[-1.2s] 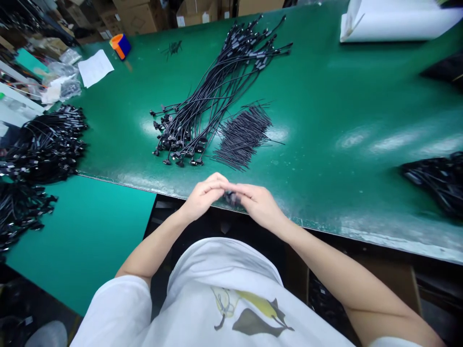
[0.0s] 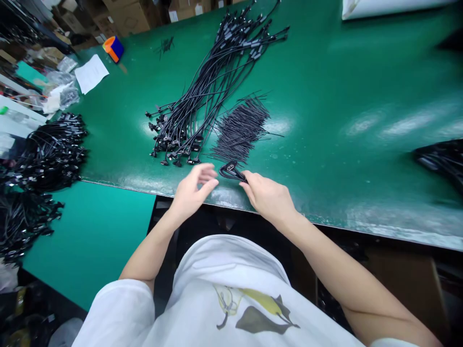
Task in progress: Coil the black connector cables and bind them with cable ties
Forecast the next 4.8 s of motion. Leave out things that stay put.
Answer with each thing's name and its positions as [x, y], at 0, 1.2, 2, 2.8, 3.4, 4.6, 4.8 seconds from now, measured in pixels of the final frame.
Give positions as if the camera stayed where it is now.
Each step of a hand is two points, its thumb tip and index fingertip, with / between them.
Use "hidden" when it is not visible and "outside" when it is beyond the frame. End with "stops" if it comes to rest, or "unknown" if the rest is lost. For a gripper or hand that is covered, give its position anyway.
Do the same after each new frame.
black connector cable: [237, 174] outside hidden hidden hidden hidden hidden
black connector cable: hidden hidden [215, 119] [216, 182] [211, 168] [217, 185] [225, 181]
left hand: [221, 184]/[222, 173] [189, 144]/[188, 142] [180, 177]/[186, 178] [190, 165]/[200, 173] [183, 172]/[191, 184] [206, 175]/[214, 191] [213, 178]/[216, 193]
right hand: [238, 186]/[240, 178] outside [263, 49]/[259, 56] [277, 197]/[258, 192] [274, 164]/[274, 158] [230, 172]/[230, 184] [237, 162]/[235, 179]

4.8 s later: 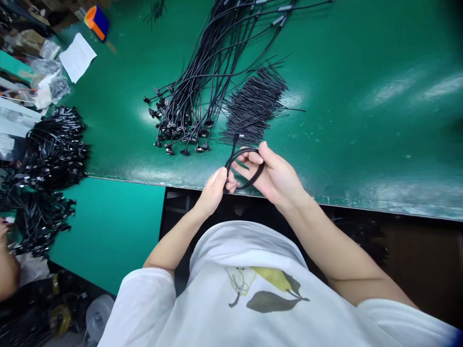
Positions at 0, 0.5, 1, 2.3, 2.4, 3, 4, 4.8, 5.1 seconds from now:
black connector cable: [242, 169] [248, 172] [237, 186] [259, 185] [260, 185] [258, 189] [249, 179] [251, 178] [247, 179]
thin black twist tie: [293, 109] [293, 109] [293, 109] [293, 109] [293, 109] [293, 109] [244, 177] hidden hidden
left hand: [228, 166]/[232, 182] [237, 177]/[240, 198] [225, 190]/[225, 211] [260, 195]/[270, 202] [266, 199]/[271, 204] [259, 188]/[264, 199] [251, 178]/[259, 171] [245, 185]/[251, 177] [245, 188]/[251, 183]
right hand: [260, 146]/[255, 166] [254, 141]/[249, 149] [256, 170]/[245, 173] [249, 148]/[256, 151] [250, 148]/[256, 151] [263, 150]/[260, 158] [259, 184]/[255, 186] [244, 197]/[245, 193] [246, 197]/[236, 191]

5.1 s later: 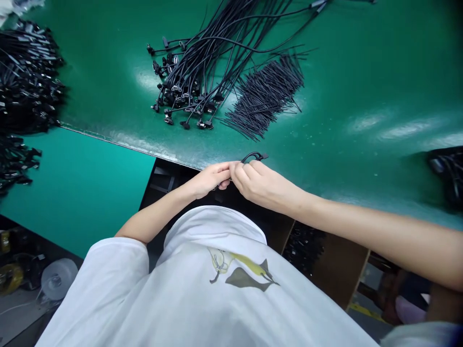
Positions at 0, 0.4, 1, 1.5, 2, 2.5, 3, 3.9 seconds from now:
black connector cable: [245, 163] [248, 165] [248, 165] [242, 142] [245, 162] [249, 159] [246, 164] [252, 161]
left hand: [241, 171]/[246, 168] [238, 174]/[246, 170] [237, 173]/[248, 170] [236, 149]/[244, 151] [246, 170]/[247, 176] [246, 180]/[249, 189] [251, 175]/[245, 178] [242, 159]/[246, 154]
right hand: [240, 179]/[230, 173] [245, 179]/[243, 181] [244, 176]/[242, 181] [237, 156]/[241, 165] [246, 157]/[247, 171] [252, 157]/[256, 172] [244, 167]/[242, 171] [261, 167]/[254, 158]

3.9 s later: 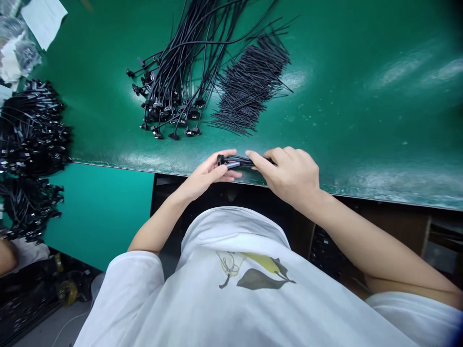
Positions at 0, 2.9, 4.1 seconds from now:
black connector cable: hidden [216, 155] [206, 156]
left hand: [229, 164]/[237, 154] [200, 126]/[211, 119] [181, 142]/[197, 130]
right hand: [256, 165]/[248, 156] [253, 156]/[246, 150] unknown

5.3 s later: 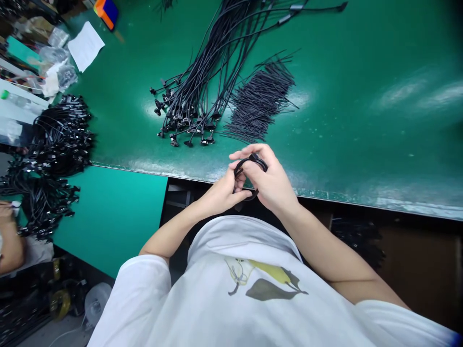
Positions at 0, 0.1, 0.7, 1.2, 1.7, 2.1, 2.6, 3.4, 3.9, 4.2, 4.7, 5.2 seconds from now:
black connector cable: [248, 173] [253, 176] [256, 186] [262, 194] [265, 198] [268, 183] [262, 175] [242, 158] [248, 160] [253, 162] [252, 169] [242, 172]
thin black twist tie: hidden hidden [292, 105] [292, 105] [292, 105] [292, 105] [292, 105] [294, 104] [241, 163] hidden hidden hidden
left hand: [255, 195]/[247, 170] [257, 198]/[251, 173] [276, 214]/[268, 209] [256, 197]/[268, 213] [262, 196]/[271, 214] [267, 198]/[265, 204] [262, 180]/[268, 192] [245, 161]/[246, 171] [246, 164]/[253, 158] [245, 174]/[254, 165] [250, 179]/[252, 168] [240, 171]/[248, 171]
right hand: [244, 159]/[247, 159] [249, 155]/[246, 158] [252, 157]/[251, 167] [285, 147]/[263, 177] [298, 138]/[274, 171] [301, 149]/[271, 174] [311, 126]/[268, 164] [304, 110]/[310, 109] [254, 171]/[250, 173] [246, 180]/[242, 180] [247, 183]/[249, 184] [247, 166]/[248, 176]

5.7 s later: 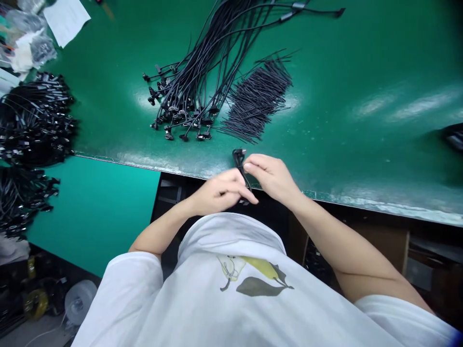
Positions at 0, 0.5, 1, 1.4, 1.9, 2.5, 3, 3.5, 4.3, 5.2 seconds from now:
black connector cable: [242, 173] [240, 170] [241, 172] [245, 167] [246, 158] [245, 162] [250, 174] [248, 178] [223, 153] [226, 159]
left hand: [241, 187]/[252, 195] [245, 179]/[243, 166] [243, 169]/[254, 167] [243, 161]/[244, 177] [249, 160]/[249, 166] [241, 165]/[241, 168] [245, 178]/[244, 181] [245, 179]/[243, 187] [225, 153]/[228, 149] [217, 148]/[234, 158]
right hand: [241, 167]/[247, 178] [240, 171]/[244, 181] [237, 170]/[254, 163] [249, 156]/[249, 142] [250, 144]/[251, 133] [249, 154]/[250, 145] [262, 159]/[262, 162] [260, 158]/[261, 160] [231, 177]/[235, 169] [240, 172]/[240, 177]

